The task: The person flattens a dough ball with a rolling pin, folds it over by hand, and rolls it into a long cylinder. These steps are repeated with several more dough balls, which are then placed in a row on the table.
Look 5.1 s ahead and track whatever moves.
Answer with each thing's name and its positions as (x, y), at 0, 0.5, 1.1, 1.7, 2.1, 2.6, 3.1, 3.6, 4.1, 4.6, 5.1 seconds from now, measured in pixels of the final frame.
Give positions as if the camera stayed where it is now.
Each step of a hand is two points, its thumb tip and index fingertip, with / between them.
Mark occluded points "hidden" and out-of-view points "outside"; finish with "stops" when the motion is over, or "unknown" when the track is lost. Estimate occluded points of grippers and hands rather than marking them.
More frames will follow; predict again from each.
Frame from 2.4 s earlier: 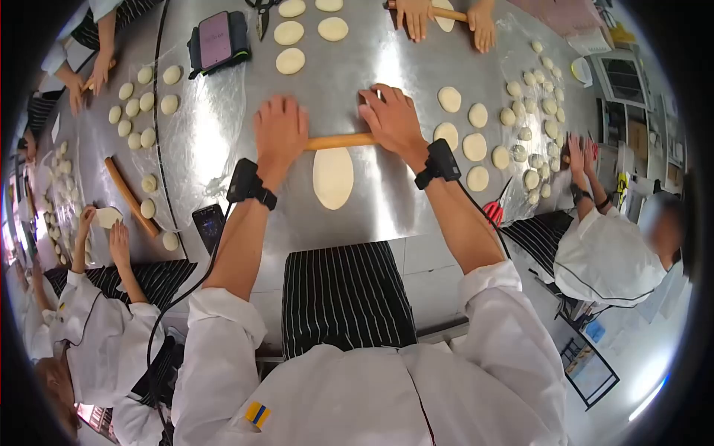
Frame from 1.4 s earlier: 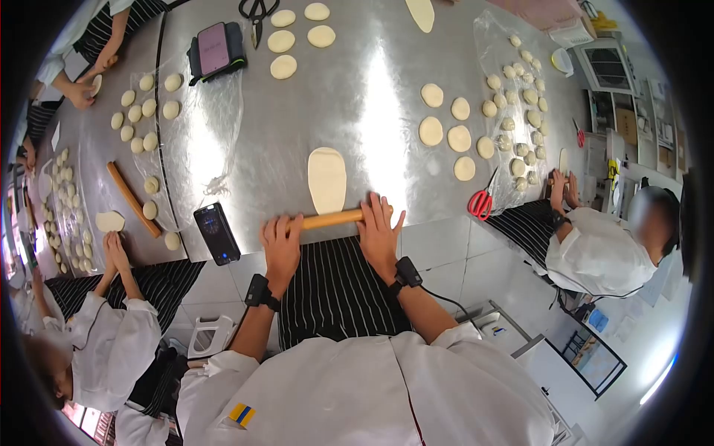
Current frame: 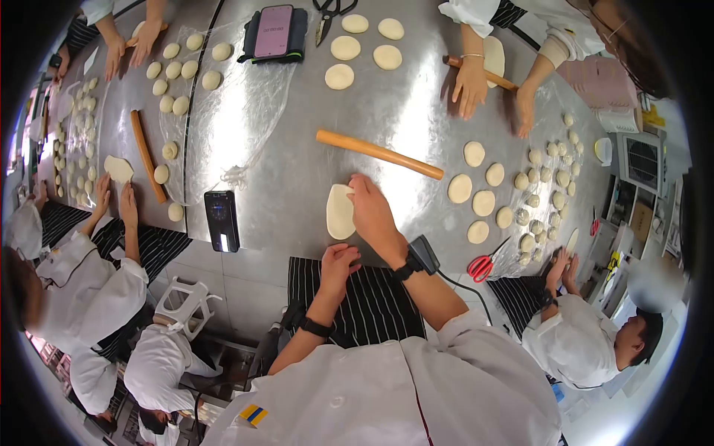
wooden rolling pin: (380, 153) (380, 153) (380, 153) (380, 153) (380, 153) (380, 153) (338, 241) (354, 187) (361, 148) stops
piece of white dough: (340, 211) (335, 203) (335, 219) (339, 220) (339, 220) (342, 230) (338, 224) stops
left hand: (350, 249)/(347, 245) (316, 209)/(330, 197) (325, 228)/(321, 224) (323, 259)/(324, 234) (326, 267)/(329, 242) (328, 205)/(324, 165) (300, 246)/(305, 229) (323, 140)/(309, 111) (323, 151)/(333, 123) (330, 233)/(332, 205) (329, 228)/(332, 202)
right hand: (351, 195)/(354, 184) (362, 198)/(361, 192) (361, 220)/(360, 214) (341, 257)/(347, 236) (332, 264)/(343, 241) (380, 187)/(400, 162) (365, 254)/(364, 237) (385, 161)/(399, 135) (378, 169)/(389, 141) (341, 235)/(352, 208) (338, 228)/(349, 200)

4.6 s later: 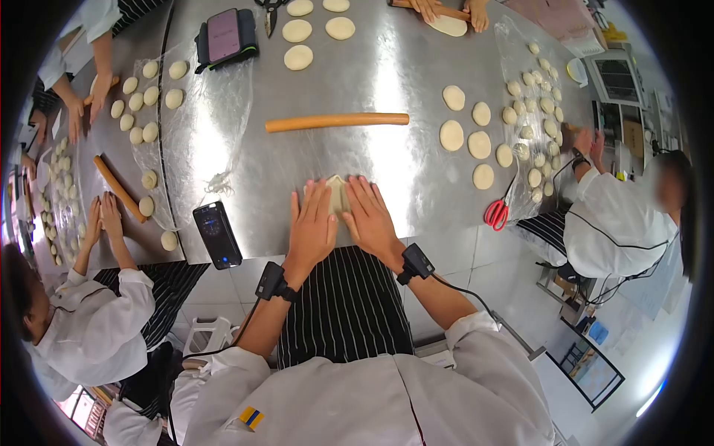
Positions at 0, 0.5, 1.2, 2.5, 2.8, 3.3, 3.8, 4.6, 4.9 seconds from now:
piece of white dough: (337, 196) (333, 199) (336, 208) hidden hidden (349, 212) (355, 203) (367, 185) (367, 77)
left hand: (331, 216)/(326, 186) (329, 211)/(324, 183) (337, 242)/(327, 215) (341, 196)/(332, 168) (339, 191)/(328, 164) (335, 210)/(323, 186) (345, 231)/(336, 206) (359, 191)/(359, 181) (338, 84)/(351, 71)
right hand: (344, 216)/(346, 183) (338, 209)/(341, 176) (332, 239)/(345, 205) (339, 194)/(347, 163) (346, 192)/(357, 162) (357, 197)/(371, 167) (354, 227)/(363, 199) (373, 195)/(375, 181) (381, 83)/(377, 71)

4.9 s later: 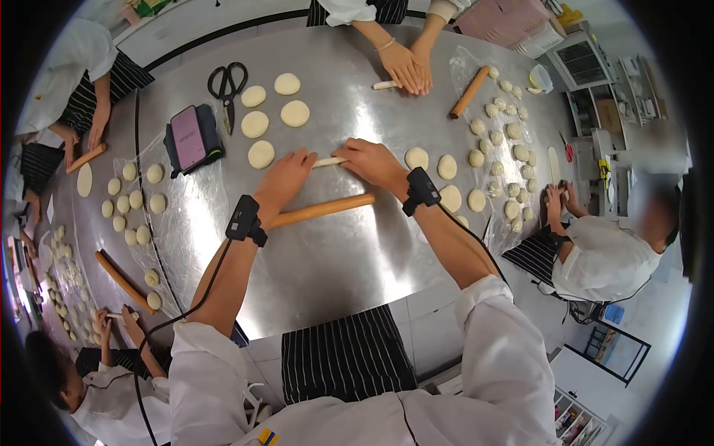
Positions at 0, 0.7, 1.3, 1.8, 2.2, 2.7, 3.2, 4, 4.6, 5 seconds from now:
wooden rolling pin: (314, 211) (314, 211) (314, 211) (314, 211) (311, 207) (378, 275) (329, 284) (317, 234) (323, 276) (330, 297)
piece of white dough: (419, 199) (420, 199) (375, 286) (361, 285) (350, 283) (337, 281) (325, 285) (323, 274) (324, 269) (325, 276)
left hand: (302, 175)/(312, 159) (377, 253)/(387, 239) (370, 298)/(372, 287) (332, 266)/(314, 244) (342, 257)/(327, 232) (327, 244)/(308, 221) (303, 284)/(293, 262) (282, 236)/(274, 220) (293, 275)/(287, 271) (308, 305)/(298, 283)
right hand: (341, 167)/(336, 155) (421, 200)/(429, 180) (379, 277)/(374, 270) (359, 236)/(361, 214) (350, 218)/(356, 209) (406, 304)/(410, 281) (350, 285)/(346, 268) (348, 211)/(353, 189) (338, 273)/(340, 247) (355, 288)/(362, 261)

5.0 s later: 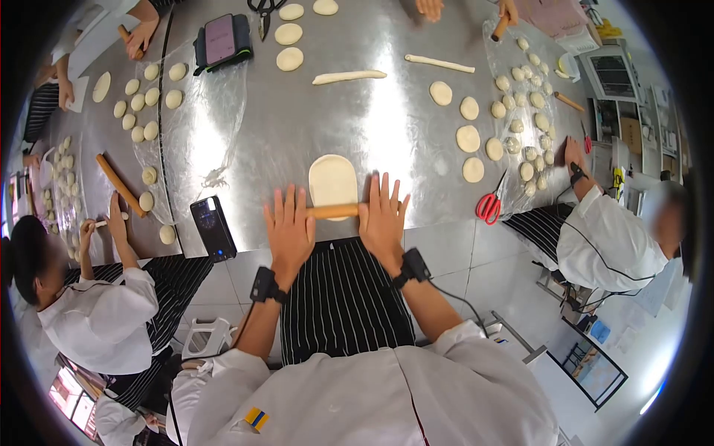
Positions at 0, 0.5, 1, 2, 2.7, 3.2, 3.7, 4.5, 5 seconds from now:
wooden rolling pin: (334, 211) (335, 211) (330, 131) (440, 140) stops
piece of white dough: (332, 186) (333, 190) (333, 183) (339, 191) (314, 179) (327, 161) (328, 167) stops
left hand: (309, 217)/(303, 189) (290, 224)/(298, 201) (288, 108)/(280, 91) (341, 166)/(338, 159) (288, 216)/(333, 184) (316, 177)/(308, 164) (324, 211)/(318, 188) (332, 229)/(327, 201) (299, 174)/(278, 148)
right hand: (361, 206)/(374, 177) (375, 213)/(376, 197) (355, 121)/(358, 101) (381, 173)/(390, 139) (317, 179)/(313, 174) (345, 170)/(351, 155) (348, 202)/(351, 179) (344, 223)/(343, 196) (416, 153)/(438, 134)

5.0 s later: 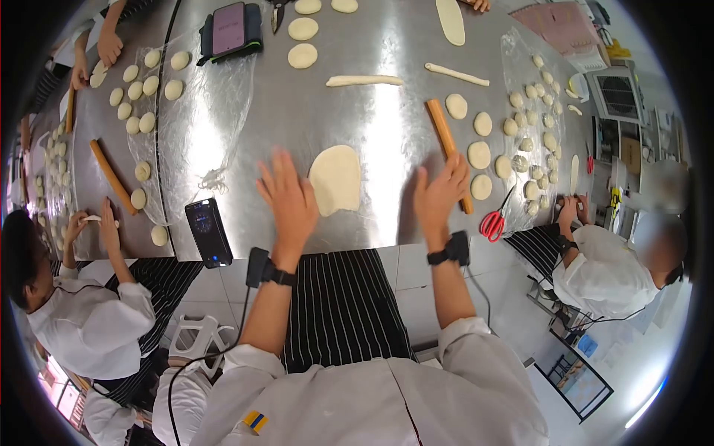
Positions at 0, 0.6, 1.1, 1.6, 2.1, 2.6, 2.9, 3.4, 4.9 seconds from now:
wooden rolling pin: (451, 154) (341, 188) (338, 139) (390, 129) (421, 137) stops
piece of white dough: (335, 180) (335, 179) (336, 174) (339, 171) (345, 182) (336, 173) (334, 183) (334, 202) (343, 201)
left hand: (305, 181)/(284, 152) (311, 213)/(304, 185) (297, 101)/(285, 74) (313, 137)/(309, 106) (334, 183)/(335, 161) (327, 193)/(328, 161) (325, 198)/(324, 164) (329, 245)/(321, 211) (326, 203)/(323, 188)
right hand: (428, 168)/(454, 150) (360, 195)/(361, 169) (363, 102)/(377, 70) (428, 143)/(430, 130) (336, 167)/(338, 133) (333, 186)/(337, 149) (330, 192)/(338, 157) (330, 230)/(347, 199) (358, 206)/(359, 186)

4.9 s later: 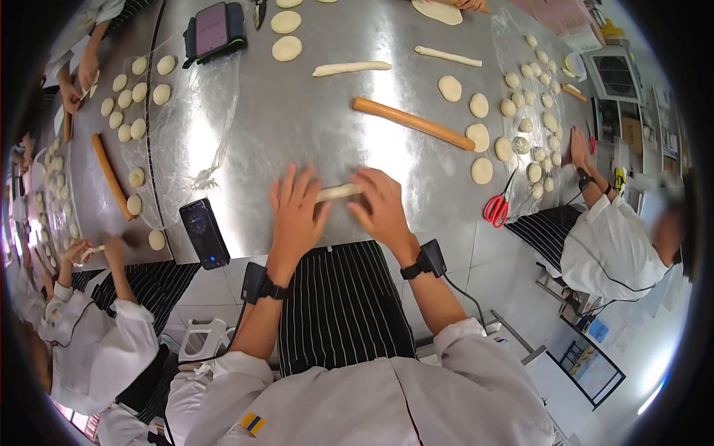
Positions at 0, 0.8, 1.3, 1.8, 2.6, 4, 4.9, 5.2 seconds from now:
piece of white dough: (336, 192) (330, 184) (331, 181) (332, 185) (331, 192) (334, 210) hidden hidden
left hand: (320, 195)/(316, 180) (321, 199)/(317, 181) (313, 193)/(306, 185) (304, 186)/(301, 185) (306, 193)/(303, 189) (331, 227)/(328, 200) unknown
right hand: (353, 197)/(352, 175) (345, 193)/(346, 174) (351, 179)/(356, 172) (360, 176)/(362, 176) (356, 186)/(358, 182) (330, 221)/(338, 188) (345, 171)/(359, 140) (345, 172)/(362, 141)

